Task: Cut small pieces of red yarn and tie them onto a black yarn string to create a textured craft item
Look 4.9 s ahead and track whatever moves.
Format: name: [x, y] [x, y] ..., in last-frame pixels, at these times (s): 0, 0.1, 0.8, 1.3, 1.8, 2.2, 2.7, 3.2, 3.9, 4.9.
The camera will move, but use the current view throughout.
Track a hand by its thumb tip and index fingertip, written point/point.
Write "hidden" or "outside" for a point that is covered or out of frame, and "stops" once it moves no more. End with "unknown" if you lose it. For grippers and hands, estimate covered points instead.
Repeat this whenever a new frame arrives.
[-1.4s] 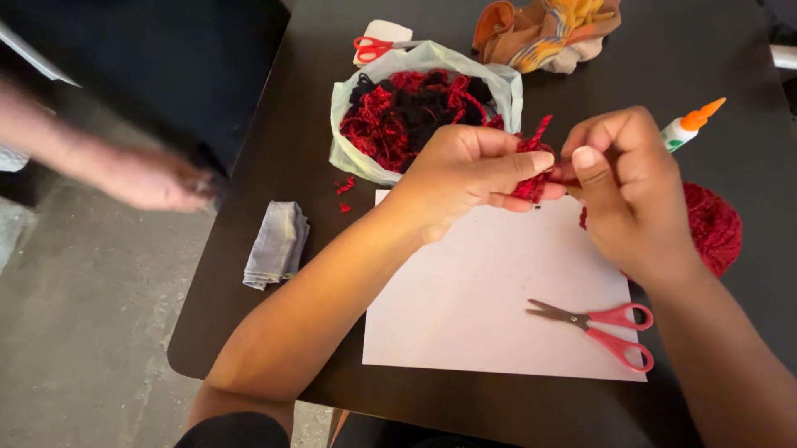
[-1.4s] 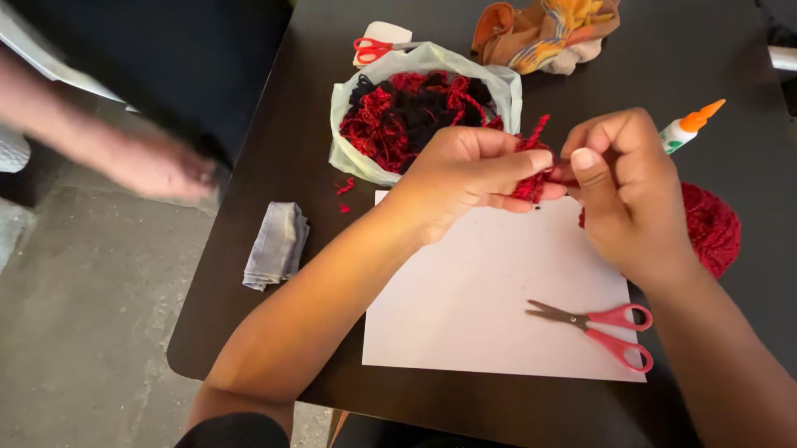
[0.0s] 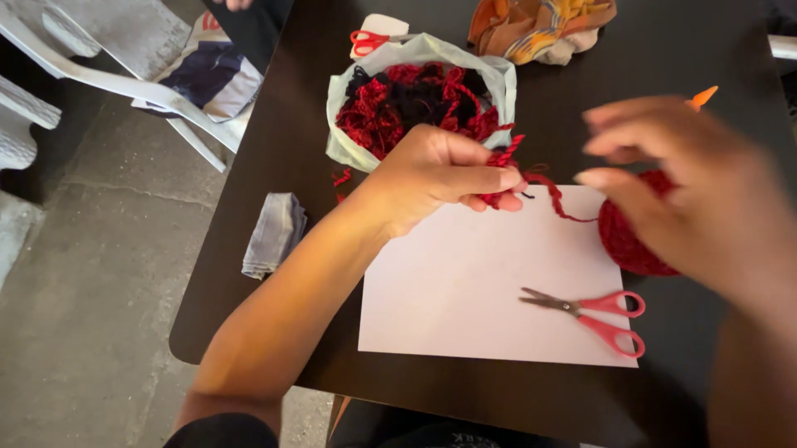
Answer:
pink-handled scissors: [580, 310] [580, 310] [577, 311] [548, 321] [527, 275] [519, 276] [508, 273] [518, 242] [525, 237] [557, 263]
small red yarn bundle: [501, 178] [480, 188] [450, 195] [449, 197] [437, 189] [429, 184] [424, 180] [433, 192] [448, 221] [424, 199]
left hand: [516, 179]/[514, 187] [500, 184]/[499, 193] [460, 210]/[462, 212] [450, 206]/[451, 205] [445, 200]/[441, 205] [441, 196]/[428, 213] [434, 191]/[431, 208] [441, 203]/[443, 217] [451, 238]/[453, 246] [435, 207]/[439, 219]
right hand: [592, 175]/[595, 160] [620, 196]/[622, 197] [625, 345]/[619, 310] [566, 377]/[539, 362] [542, 327]/[511, 335] [532, 331]/[510, 335] [528, 327]/[506, 335] [529, 292]/[519, 303] [562, 292]/[539, 303] [570, 309]/[576, 326]

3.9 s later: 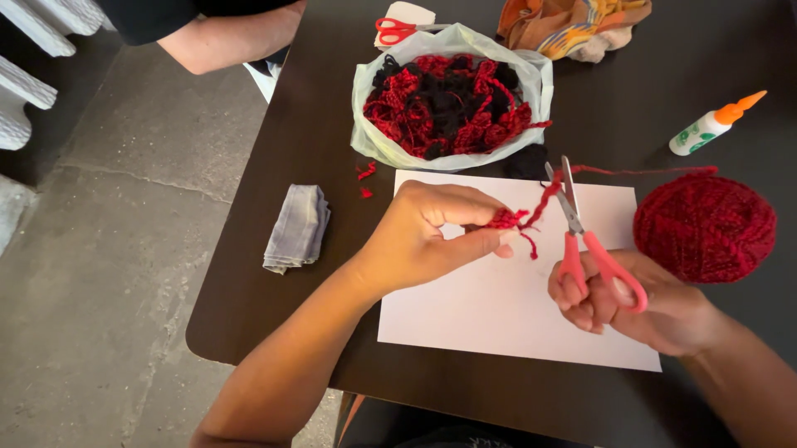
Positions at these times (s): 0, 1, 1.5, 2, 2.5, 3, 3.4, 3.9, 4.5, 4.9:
pink-handled scissors: [580, 239] [602, 266] [568, 292] [565, 305] stops
small red yarn bundle: [506, 220] [480, 196] [470, 192] [483, 203] [480, 195] [484, 192] [476, 184] [478, 185] [486, 186] [473, 181]
left hand: [509, 238]/[510, 247] [492, 205]/[494, 218] [483, 186]/[486, 198] [488, 196]/[497, 198] [489, 192]/[498, 198] [490, 186]/[499, 194] [483, 175]/[496, 181] [479, 177]/[491, 173] [493, 191]/[502, 185] [478, 178]/[491, 167]
right hand: [620, 298]/[584, 307] [613, 314]/[616, 331] [605, 338]/[625, 310] [589, 248]/[593, 238] [538, 178]/[532, 191] [535, 184]/[529, 186] [526, 196]/[526, 194] [519, 204]/[529, 211] [522, 205]/[525, 200] [513, 205]/[512, 201]

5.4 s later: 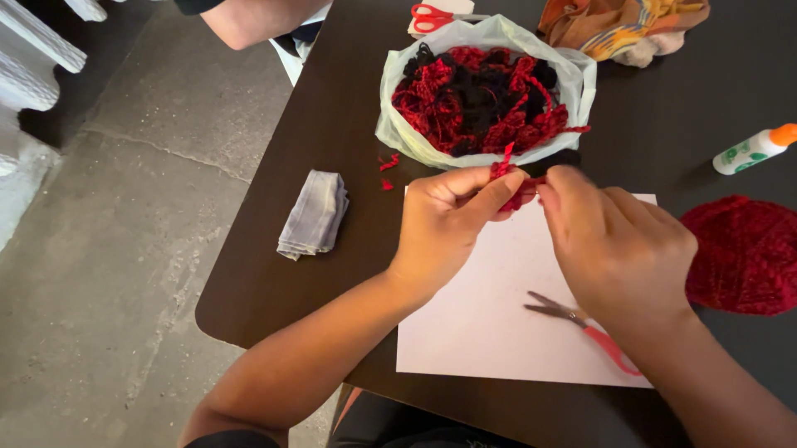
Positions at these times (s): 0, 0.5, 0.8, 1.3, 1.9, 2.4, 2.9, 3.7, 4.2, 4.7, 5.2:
left hand: [518, 178]/[530, 187] [526, 183]/[532, 204] [520, 179]/[534, 181] [523, 177]/[537, 175] [526, 180]/[537, 179] [518, 181]/[532, 181] [517, 179]/[531, 173] [520, 183]/[537, 179] [523, 181]/[537, 174] [524, 185]/[534, 176] [515, 176]/[524, 168]
right hand: [566, 177]/[566, 200] [543, 190]/[562, 187] [553, 201]/[566, 185] [545, 185]/[566, 188] [548, 185]/[576, 162] [542, 207]/[549, 177] [538, 191]/[566, 186] [540, 192]/[572, 186] [548, 188]/[599, 166] [572, 183]/[582, 166] [562, 183]/[562, 196]

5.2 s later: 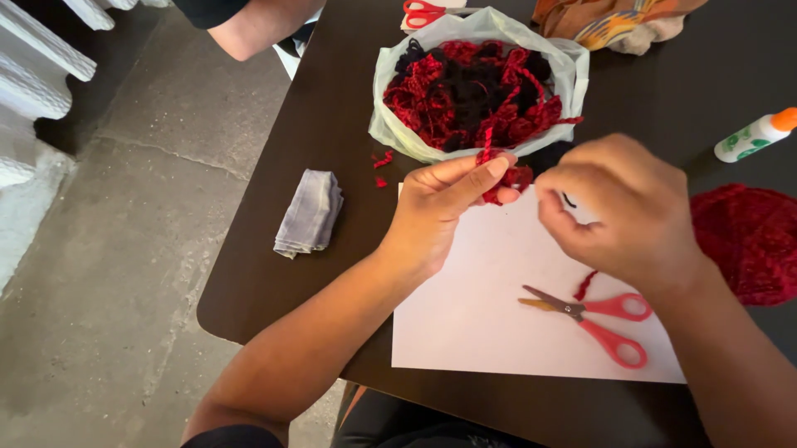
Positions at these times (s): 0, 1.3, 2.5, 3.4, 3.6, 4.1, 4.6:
small red yarn bundle: [501, 177] [501, 178] [502, 184] [503, 194] stops
left hand: [500, 168]/[511, 159] [495, 170]/[508, 158] [497, 169]/[517, 167] [508, 176]/[522, 185] [507, 179]/[525, 189] [498, 198]/[525, 171] [499, 196]/[515, 176]
right hand: [548, 173]/[548, 187] [528, 187]/[528, 193] [550, 185]/[542, 176] [517, 208]/[511, 206] [520, 208]/[516, 213] [525, 204]/[524, 218] [511, 203]/[522, 204]

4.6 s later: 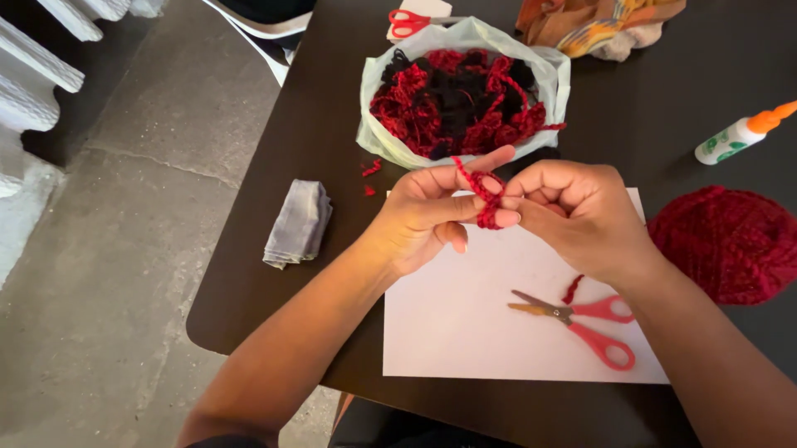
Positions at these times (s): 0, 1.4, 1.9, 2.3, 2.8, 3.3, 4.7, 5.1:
small red yarn bundle: [488, 203] [514, 238] [504, 190] [507, 200] [535, 214] [539, 218] [531, 211] [533, 213]
left hand: [483, 205]/[499, 185] [494, 252]/[510, 174] [497, 210]/[498, 182] [497, 210]/[483, 188] [509, 221]/[501, 210] [506, 221]/[498, 211] [491, 213]/[494, 219] [494, 214]/[499, 223]
right hand: [496, 211]/[507, 212] [510, 279]/[500, 249] [490, 228]/[513, 161] [506, 209]/[493, 185] [513, 218]/[515, 210] [518, 222]/[528, 216] [513, 222]/[512, 206] [514, 226]/[516, 213]

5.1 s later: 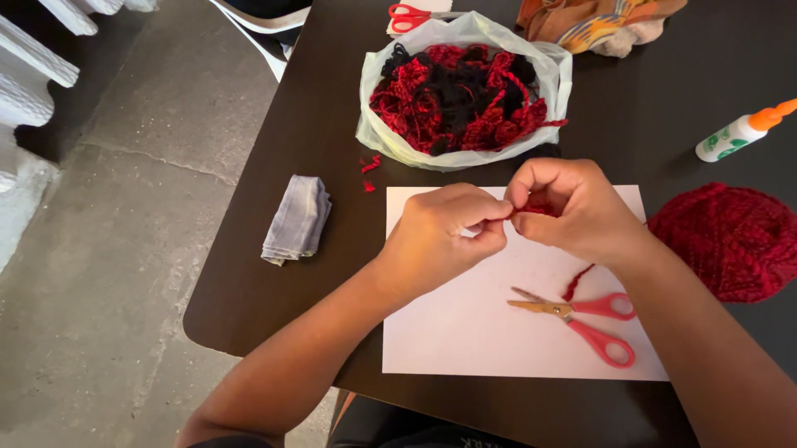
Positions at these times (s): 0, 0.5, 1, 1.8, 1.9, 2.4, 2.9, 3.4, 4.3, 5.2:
small red yarn bundle: [533, 209] [516, 193] [506, 174] [497, 162] [490, 149] [479, 137] [472, 135] [458, 126] [502, 166] [502, 165]
left hand: [494, 211]/[499, 220] [496, 199]/[507, 181] [480, 190]/[489, 178] [481, 182]/[486, 186] [478, 176]/[482, 165] [463, 158]/[462, 156] [456, 153]/[457, 154] [443, 145]/[452, 149] [491, 178]/[490, 170] [488, 173]/[495, 171]
right hand: [514, 222]/[516, 209] [534, 212]/[523, 170] [525, 196]/[523, 188] [510, 195]/[494, 182] [514, 199]/[495, 187] [527, 212]/[512, 208] [504, 228]/[513, 230] [525, 231]/[512, 180] [492, 192]/[502, 185] [501, 193]/[527, 159]

